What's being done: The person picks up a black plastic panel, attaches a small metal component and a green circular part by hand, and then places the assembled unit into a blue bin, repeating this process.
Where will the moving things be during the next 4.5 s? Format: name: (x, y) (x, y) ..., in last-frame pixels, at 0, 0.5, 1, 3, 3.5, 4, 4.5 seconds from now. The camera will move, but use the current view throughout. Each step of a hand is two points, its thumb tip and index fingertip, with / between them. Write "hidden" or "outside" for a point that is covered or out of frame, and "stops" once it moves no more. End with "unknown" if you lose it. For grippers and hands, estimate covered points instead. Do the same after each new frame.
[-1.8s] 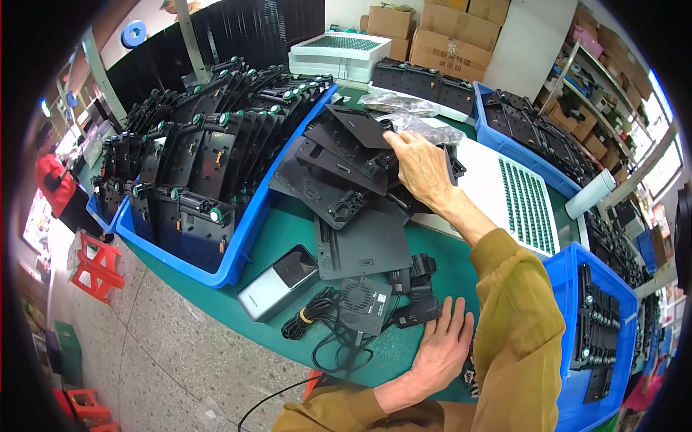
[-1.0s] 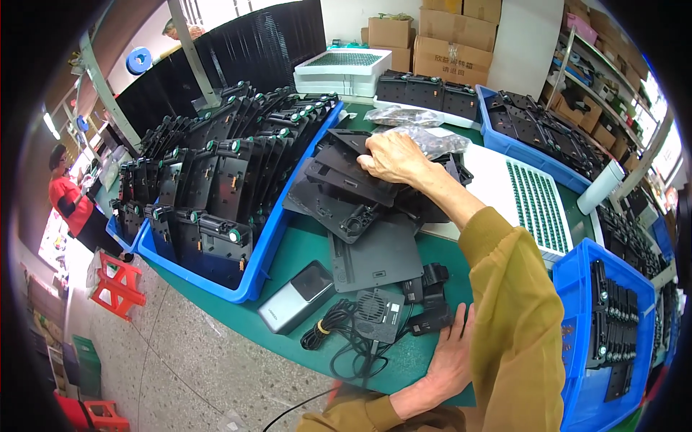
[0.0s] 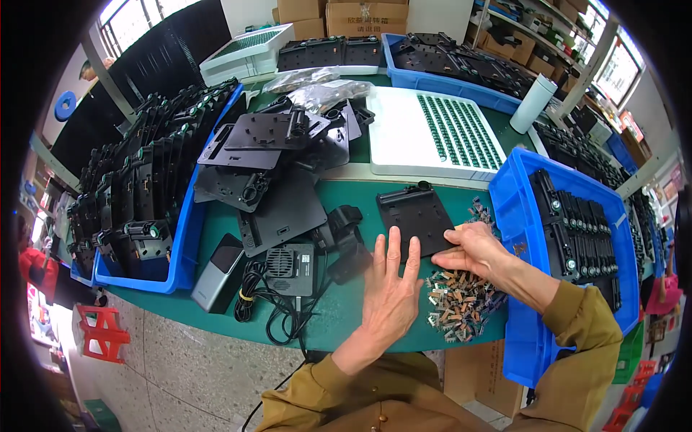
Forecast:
green circular part: hidden hidden (445, 160) (431, 153) (428, 187) (428, 191) (427, 194)
left hand: (415, 284)/(411, 240) (418, 285)/(396, 249) stops
right hand: (444, 229)/(444, 236) (456, 160)/(449, 154) (447, 158)/(448, 155) (438, 157)/(432, 150) (431, 192)/(423, 184) (433, 199)/(421, 189) (436, 195)/(423, 186)

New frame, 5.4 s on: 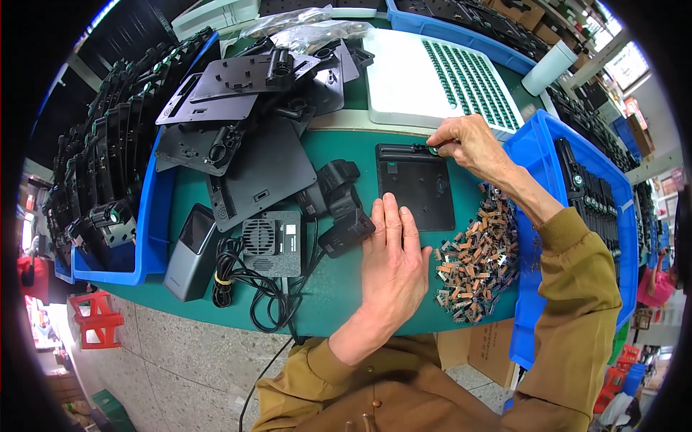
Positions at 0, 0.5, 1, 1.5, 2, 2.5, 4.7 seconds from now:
small copper and metal component: hidden hidden hidden hidden hidden (482, 175) (441, 187)
right hand: (445, 151)/(433, 140) (444, 149)/(438, 139) (439, 147)/(436, 142) (454, 140)/(450, 134) (486, 170)/(482, 165) (490, 171)/(488, 167) (444, 186)/(455, 187)

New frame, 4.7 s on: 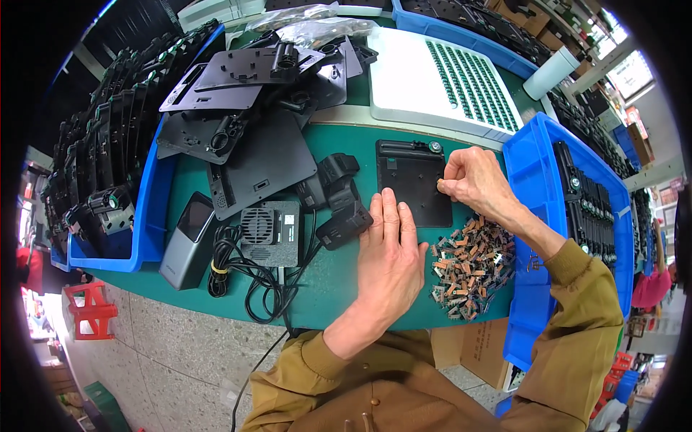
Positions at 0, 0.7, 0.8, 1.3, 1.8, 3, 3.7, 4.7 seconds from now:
black plastic panel: (413, 183) (413, 183) (413, 183) (413, 183) (413, 183) (413, 183) (416, 184) (530, 80)
green circular part: (435, 147) (435, 147) (435, 147) (435, 147) (435, 147) (435, 147) (441, 149) (553, 66)
small copper and metal component: (440, 185) (442, 178) (442, 177) (444, 174) (445, 178) (444, 182) (443, 183) (552, 97)
right hand: (443, 184)/(454, 186) (445, 184)/(453, 182) (444, 185)/(447, 179) (449, 175)/(447, 168) (447, 182)/(446, 176) (459, 157)/(456, 137) (440, 160)/(433, 141) (554, 77)/(550, 58)

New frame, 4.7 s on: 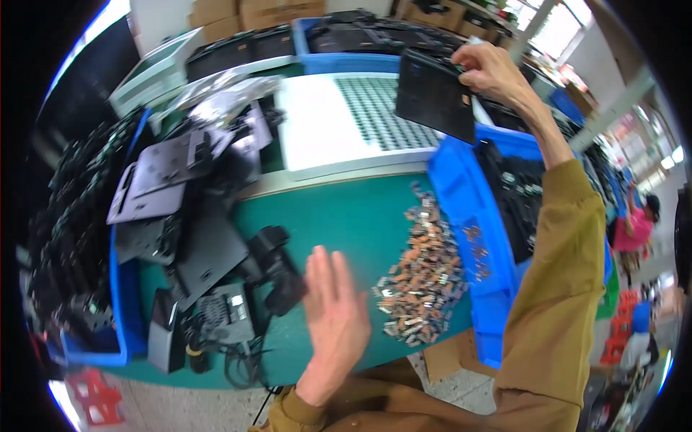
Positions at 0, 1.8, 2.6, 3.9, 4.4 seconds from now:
black plastic panel: (435, 95) (564, 257) (573, 260) hidden hidden
black plastic panel: (170, 162) (170, 162) (170, 162) (190, 164) (365, 223)
small copper and metal component: (466, 100) (570, 270) hidden hidden hidden
right hand: (464, 79)/(457, 59) (584, 259)/(586, 252) (563, 177)/(563, 164) (234, 142)/(238, 124) (404, 189)/(386, 170)

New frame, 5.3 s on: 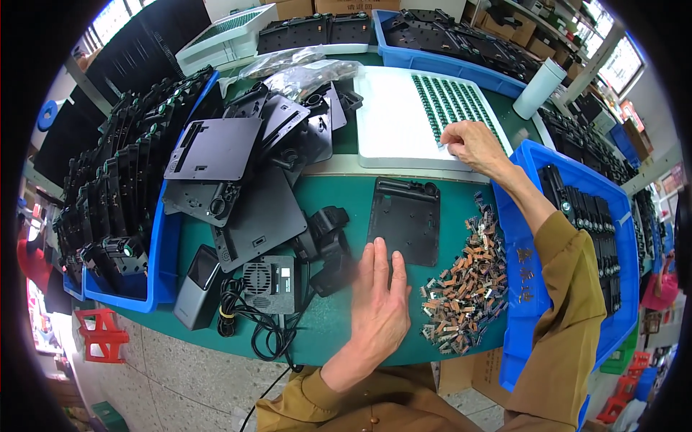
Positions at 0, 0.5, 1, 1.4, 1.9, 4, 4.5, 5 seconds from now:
green circular part: hidden (440, 141) (445, 132) (434, 182) stops
right hand: (454, 145)/(447, 141) (445, 140)/(449, 138) (451, 132)/(452, 128) (436, 182)/(432, 175) (441, 184)/(440, 182) (442, 191)/(440, 180) (446, 185)/(437, 179) (446, 187)/(439, 181)

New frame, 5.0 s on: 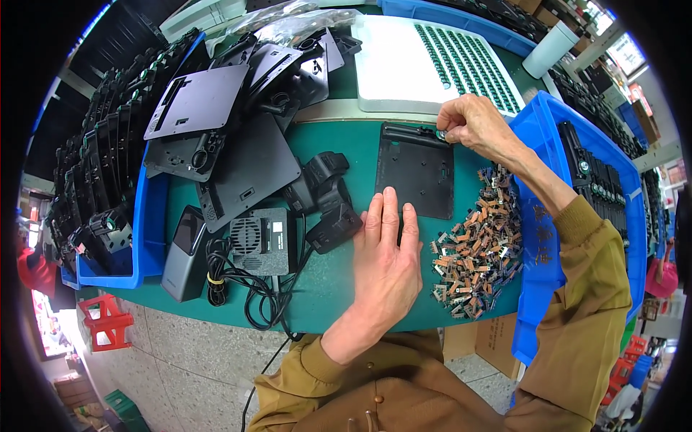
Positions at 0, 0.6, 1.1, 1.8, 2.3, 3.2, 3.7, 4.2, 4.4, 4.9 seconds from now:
small copper and metal component: hidden hidden (473, 168) (430, 171) (437, 172) (446, 168) stops
right hand: (453, 136)/(445, 130) (481, 156)/(478, 144) (480, 174)/(482, 162) (450, 181)/(448, 168) (445, 174)/(435, 166) (450, 172)/(445, 164) (451, 172)/(448, 163) stops

